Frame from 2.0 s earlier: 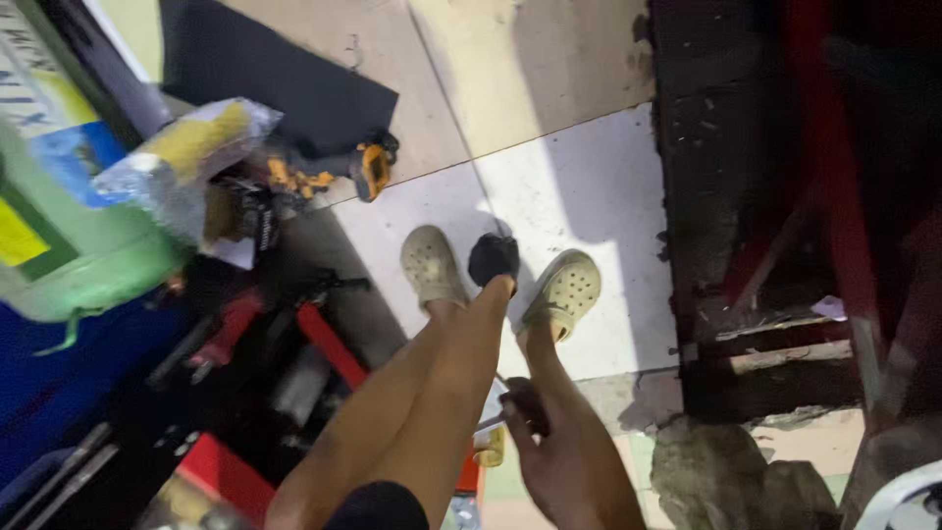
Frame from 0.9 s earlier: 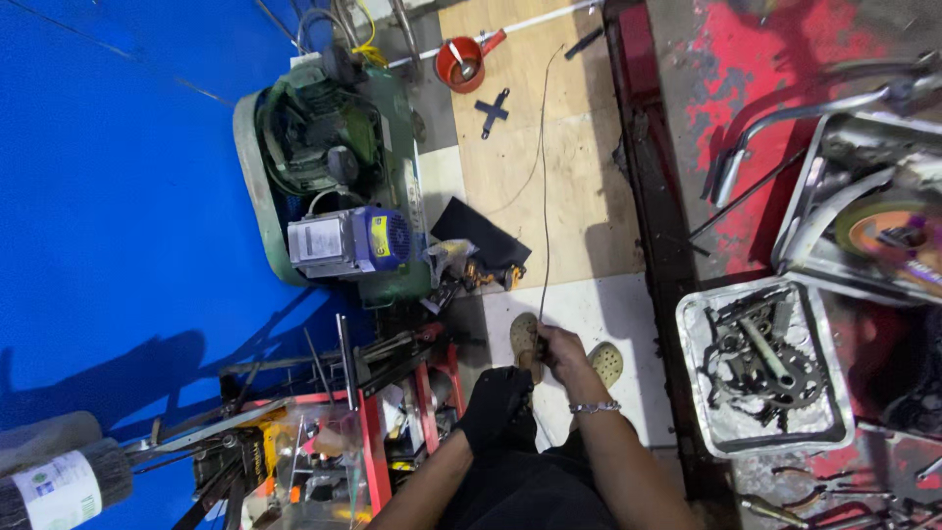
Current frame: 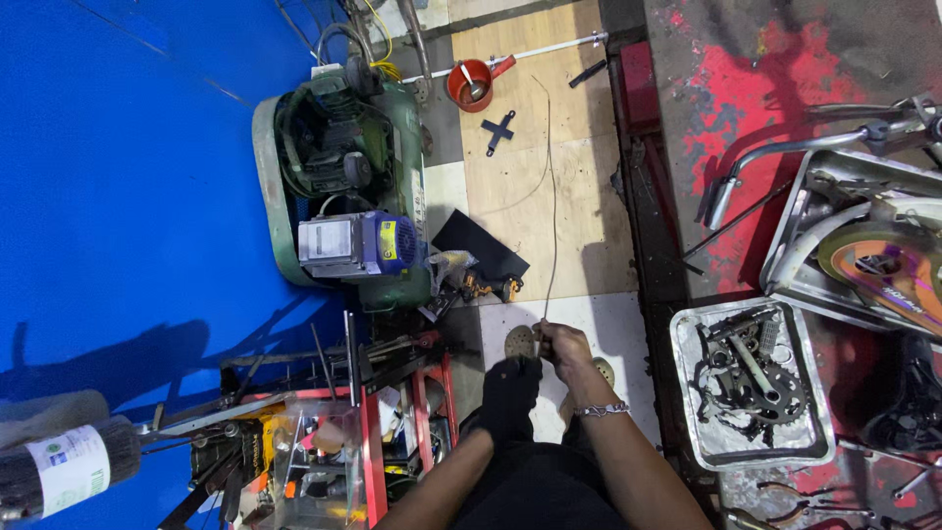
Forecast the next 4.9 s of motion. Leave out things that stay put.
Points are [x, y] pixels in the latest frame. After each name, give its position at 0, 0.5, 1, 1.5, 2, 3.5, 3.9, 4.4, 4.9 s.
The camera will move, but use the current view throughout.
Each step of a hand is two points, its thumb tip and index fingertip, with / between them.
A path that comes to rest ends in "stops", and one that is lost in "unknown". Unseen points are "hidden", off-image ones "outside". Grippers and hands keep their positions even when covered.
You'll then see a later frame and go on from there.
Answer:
thin grey bicycle cable: [552, 272] [558, 272] [566, 271] [563, 270] [561, 273] outside outside outside outside
stained white rag: outside outside outside outside outside outside [689, 523] outside outside
left hand: [539, 361]/[541, 378] [548, 353]/[548, 374] [545, 348]/[546, 368] [551, 342]/[551, 365] [534, 319]/[550, 343] outside outside outside outside
right hand: [543, 323]/[536, 327] [549, 312]/[542, 319] [553, 302]/[548, 307] [555, 294]/[549, 304] [554, 294]/[548, 302] outside outside outside outside

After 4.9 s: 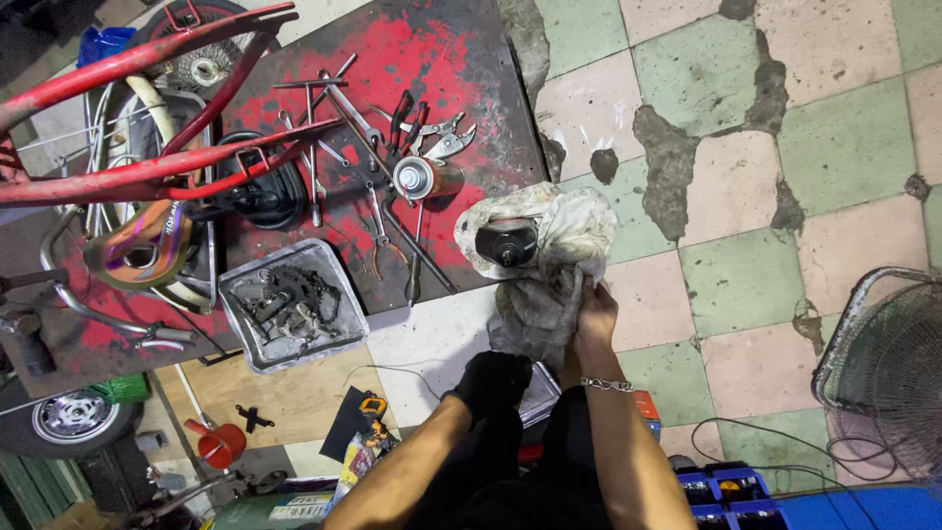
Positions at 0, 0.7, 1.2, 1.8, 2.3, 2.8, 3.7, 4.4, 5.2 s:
thin grey bicycle cable: [427, 383] [430, 381] [440, 379] [455, 361] [468, 316] [467, 342] [459, 450] [454, 428] [533, 411]
stained white rag: [545, 265] [545, 262] [550, 266] [557, 256] [553, 247] [544, 249] [507, 288] stops
left hand: [525, 371]/[518, 373] [533, 360]/[523, 362] [535, 368]/[528, 367] [541, 305]/[530, 275] [574, 268]/[556, 279] [555, 272]/[548, 276] outside/[455, 491] outside outside/[563, 529]
right hand: [591, 278]/[582, 269] [580, 283]/[569, 277] [591, 281]/[577, 279] [591, 278]/[577, 267] [568, 297]/[576, 296] [575, 291]/[576, 289] [482, 411]/[475, 404] [659, 303]/[652, 290] [591, 389]/[587, 367]

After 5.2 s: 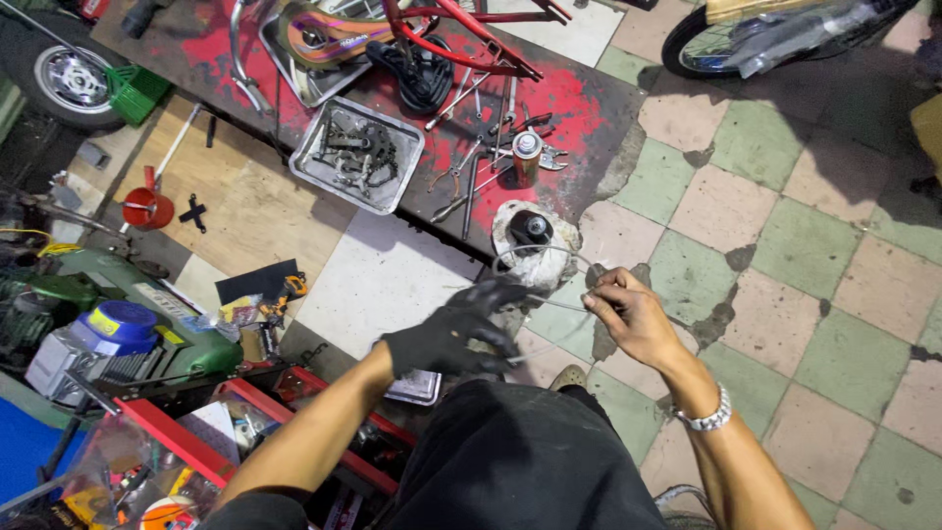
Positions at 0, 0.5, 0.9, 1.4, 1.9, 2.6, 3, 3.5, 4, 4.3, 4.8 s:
thin grey bicycle cable: [552, 280] [550, 306] [545, 298] [542, 283] [538, 256] [554, 239] [572, 216] [536, 195] [538, 133] [751, 22] [663, 277]
left hand: [499, 369]/[510, 351] [510, 323]/[521, 298] [506, 284]/[510, 270] [414, 229]/[417, 223] [511, 276]/[512, 263] [529, 290]/[527, 269] [533, 296]/[549, 281] [547, 232]/[540, 233] [506, 164]/[504, 162] [614, 185]/[619, 175] [448, 252]/[453, 248]
right hand: [587, 303]/[589, 297] [582, 302]/[594, 314] [585, 305]/[587, 310] [591, 298]/[585, 304] [579, 259]/[575, 268] [614, 208]/[601, 223] [622, 193]/[611, 205] [583, 194]/[572, 209] [595, 140]/[601, 136] outside [700, 296]/[695, 293]

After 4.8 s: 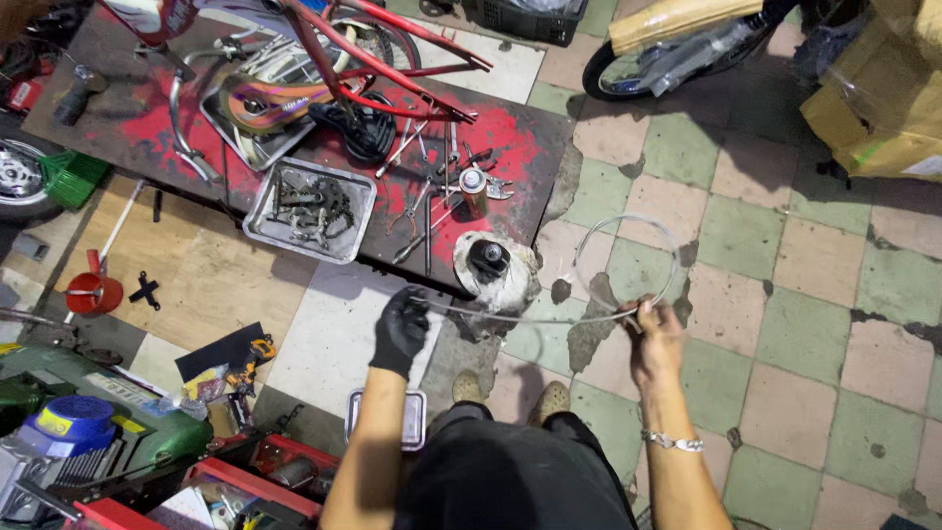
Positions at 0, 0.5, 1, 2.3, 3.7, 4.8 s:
thin grey bicycle cable: [611, 287] [526, 317] [522, 330] [500, 340] [501, 325] [500, 315]
left hand: [407, 292]/[412, 287] [472, 318]/[483, 303] [486, 302]/[489, 281] [493, 316]/[491, 312] [479, 297]/[483, 307] [455, 312]/[466, 313]
right hand: [645, 300]/[642, 298] [588, 306]/[576, 307] [566, 309]/[555, 315] [537, 302]/[527, 304] [536, 304]/[537, 309] [529, 333]/[517, 346]

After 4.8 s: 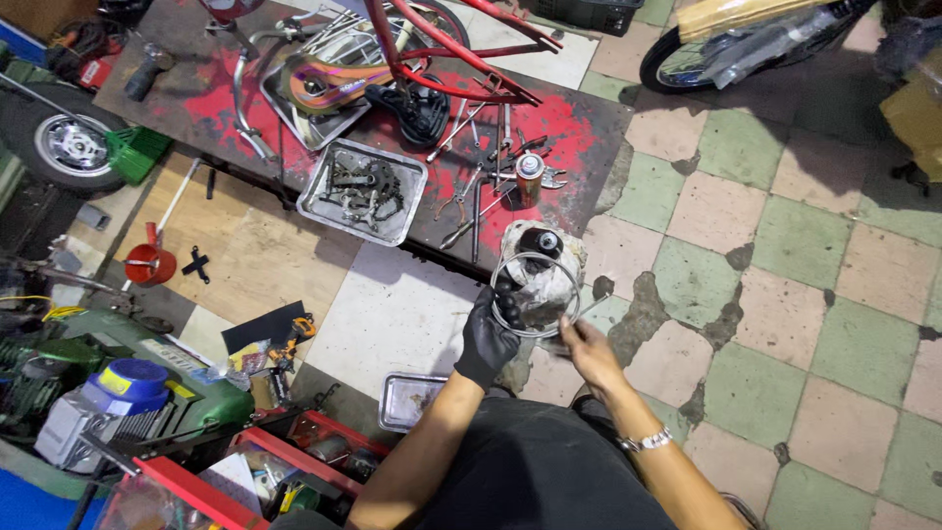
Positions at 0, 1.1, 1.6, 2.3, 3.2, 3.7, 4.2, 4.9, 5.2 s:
thin grey bicycle cable: [536, 294] [531, 303] [542, 318] [523, 319] [535, 339] [526, 346] [535, 338] [524, 313] [542, 317]
left hand: [489, 290]/[500, 291] [510, 292]/[501, 283] [507, 301]/[515, 303] [494, 295]/[495, 290] [495, 301]/[506, 309] [494, 302]/[509, 317] [501, 301]/[510, 310] [478, 290]/[486, 288] [525, 298]/[527, 261]
right hand: [565, 314]/[551, 327] [530, 335]/[539, 289] [573, 301]/[568, 289] [562, 305]/[562, 287] [592, 302]/[555, 309] [553, 323]/[557, 332] [560, 295]/[560, 293] [563, 310]/[555, 299] [561, 319]/[556, 306]

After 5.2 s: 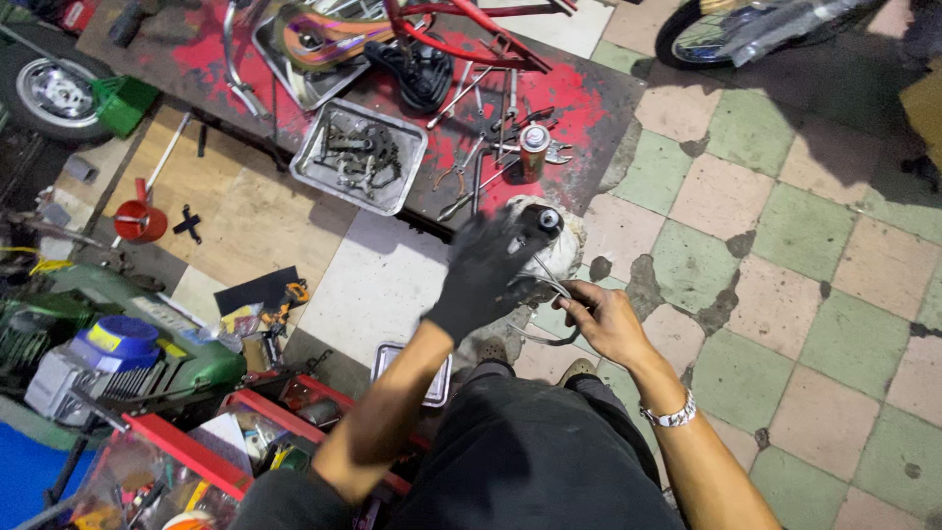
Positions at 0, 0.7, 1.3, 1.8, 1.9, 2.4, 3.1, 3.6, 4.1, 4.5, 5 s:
thin grey bicycle cable: [545, 302] [564, 331] [559, 348] [569, 359] [572, 361] [575, 350] [572, 358] [564, 362] [554, 339] [553, 318] [545, 299]
left hand: [530, 282]/[535, 245] [523, 308]/[531, 306] [524, 330]/[530, 328] [525, 343]/[541, 316] [513, 346]/[535, 332] [537, 323]/[553, 327] [544, 341]/[545, 356] [538, 345]/[541, 340] [526, 332]/[538, 304] [522, 313]/[532, 286] [523, 295]/[516, 263]
right hand: [565, 305]/[560, 291] [573, 292]/[569, 281] [565, 300]/[556, 293] [566, 309]/[556, 304] [567, 310]/[557, 305] [571, 302]/[562, 296] [559, 312]/[551, 306] [559, 310]/[553, 302] [550, 297]/[541, 291] [556, 283]/[548, 278] [554, 262]/[554, 257]

